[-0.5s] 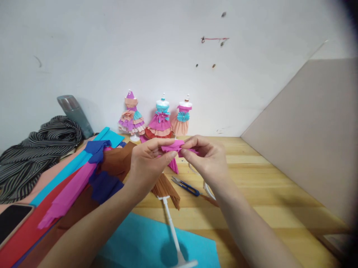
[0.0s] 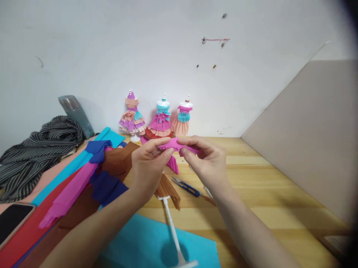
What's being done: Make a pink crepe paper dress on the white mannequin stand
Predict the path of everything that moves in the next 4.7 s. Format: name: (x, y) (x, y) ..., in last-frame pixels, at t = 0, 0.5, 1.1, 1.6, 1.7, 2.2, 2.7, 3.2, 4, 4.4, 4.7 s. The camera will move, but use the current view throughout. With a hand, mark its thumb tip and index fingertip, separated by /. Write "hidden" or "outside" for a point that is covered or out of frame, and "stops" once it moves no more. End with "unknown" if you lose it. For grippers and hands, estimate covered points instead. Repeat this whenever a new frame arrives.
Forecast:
left hand: (175, 149)/(172, 139) (173, 148)/(176, 145) (177, 149)/(176, 150) (175, 150)/(175, 147) (175, 150)/(173, 147) (173, 149)/(173, 148) (172, 149)/(172, 151) (174, 149)/(171, 150) (173, 151)/(176, 142) (173, 150)/(173, 148) (172, 149)/(169, 152)
right hand: (181, 150)/(176, 144) (183, 150)/(179, 149) (184, 150)/(184, 149) (184, 150)/(178, 142) (184, 150)/(177, 145) (185, 150)/(180, 148) (184, 149)/(182, 149) (185, 149)/(182, 146) (188, 152)/(181, 150) (186, 152)/(183, 153) (187, 152)/(183, 153)

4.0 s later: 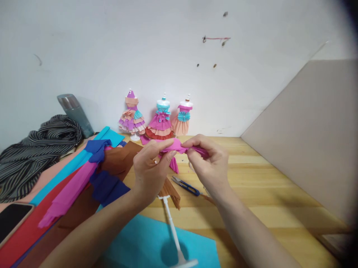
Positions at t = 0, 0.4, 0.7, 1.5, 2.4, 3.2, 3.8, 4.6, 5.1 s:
left hand: (174, 150)/(176, 141) (173, 149)/(173, 147) (172, 148)/(169, 152) (176, 148)/(172, 148) (178, 150)/(175, 152) (179, 152)/(177, 155) (163, 133)/(172, 138) (168, 136)/(173, 144) (179, 153)/(177, 145)
right hand: (188, 151)/(182, 149) (186, 152)/(183, 152) (187, 152)/(183, 152) (184, 148)/(184, 151) (183, 149)/(182, 154) (178, 154)/(176, 154) (180, 144)/(181, 150) stops

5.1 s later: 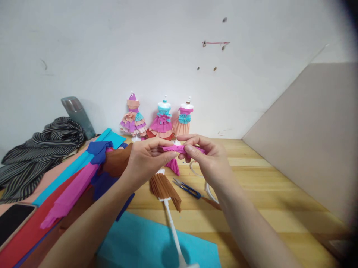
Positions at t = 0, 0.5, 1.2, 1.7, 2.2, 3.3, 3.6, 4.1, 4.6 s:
left hand: (180, 155)/(178, 147) (176, 149)/(178, 144) (175, 147)/(170, 146) (175, 147)/(168, 138) (173, 147)/(169, 139) (177, 149)/(174, 137) (175, 151)/(171, 132) (176, 152)/(177, 140) (166, 148)/(172, 151)
right hand: (183, 145)/(185, 153) (181, 147)/(184, 152) (182, 149)/(186, 155) (181, 148)/(187, 156) (184, 147)/(177, 144) (185, 148)/(183, 152) (186, 147)/(183, 151) (185, 149)/(181, 152) (184, 150)/(181, 153)

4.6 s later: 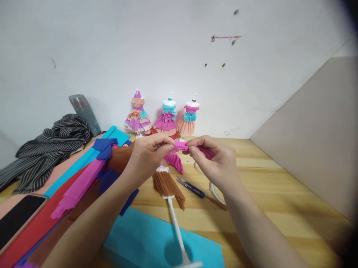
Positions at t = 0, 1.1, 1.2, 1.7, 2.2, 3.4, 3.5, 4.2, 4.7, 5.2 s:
left hand: (172, 145)/(178, 149) (179, 144)/(176, 142) (178, 145)/(177, 141) (174, 143)/(177, 140) (175, 143)/(175, 143) (175, 142)/(176, 135) (174, 142)/(175, 132) (178, 139)/(165, 124) (185, 152)/(173, 141) (185, 151)/(180, 144)
right hand: (190, 148)/(187, 151) (192, 145)/(187, 142) (192, 146)/(184, 142) (193, 145)/(187, 145) (189, 148)/(187, 151) (192, 146)/(182, 143) (192, 146)/(182, 141) (189, 144)/(184, 137) (186, 147)/(180, 140) (187, 148)/(184, 137)

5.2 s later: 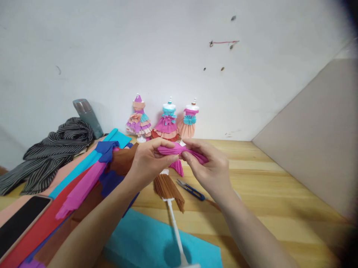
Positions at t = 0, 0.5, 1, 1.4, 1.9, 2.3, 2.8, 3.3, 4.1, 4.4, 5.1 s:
left hand: (182, 155)/(177, 148) (180, 156)/(177, 151) (175, 154)/(179, 153) (176, 152)/(176, 152) (176, 153)/(175, 151) (175, 151)/(175, 151) (175, 153)/(174, 151) (176, 153)/(174, 140) (175, 152)/(175, 151) (175, 152)/(173, 152) (173, 151)/(172, 152)
right hand: (184, 152)/(181, 142) (185, 151)/(178, 146) (184, 152)/(178, 156) (181, 154)/(179, 158) (180, 156)/(183, 159) (180, 157)/(185, 163) (182, 158)/(185, 164) (182, 156)/(176, 148) (183, 155)/(180, 159) (183, 154)/(180, 145) (181, 156)/(180, 160)

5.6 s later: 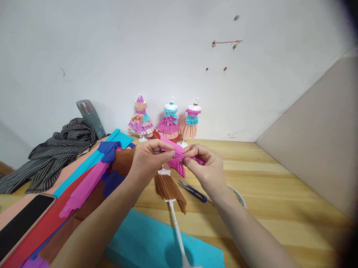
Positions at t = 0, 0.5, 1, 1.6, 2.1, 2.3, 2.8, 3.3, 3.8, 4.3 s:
left hand: (178, 153)/(174, 151) (179, 152)/(173, 135) (176, 150)/(173, 139) (182, 159)/(178, 135) (179, 155)/(177, 133) (179, 155)/(176, 132) (178, 149)/(174, 136) (177, 149)/(173, 137) (177, 150)/(174, 137) (176, 147)/(174, 137)
right hand: (183, 158)/(186, 161) (186, 156)/(183, 145) (184, 155)/(178, 146) (183, 155)/(180, 145) (180, 156)/(176, 146) (179, 157)/(178, 149) (178, 157)/(175, 150) (177, 156)/(174, 153) (177, 156)/(174, 156) (179, 155)/(177, 153)

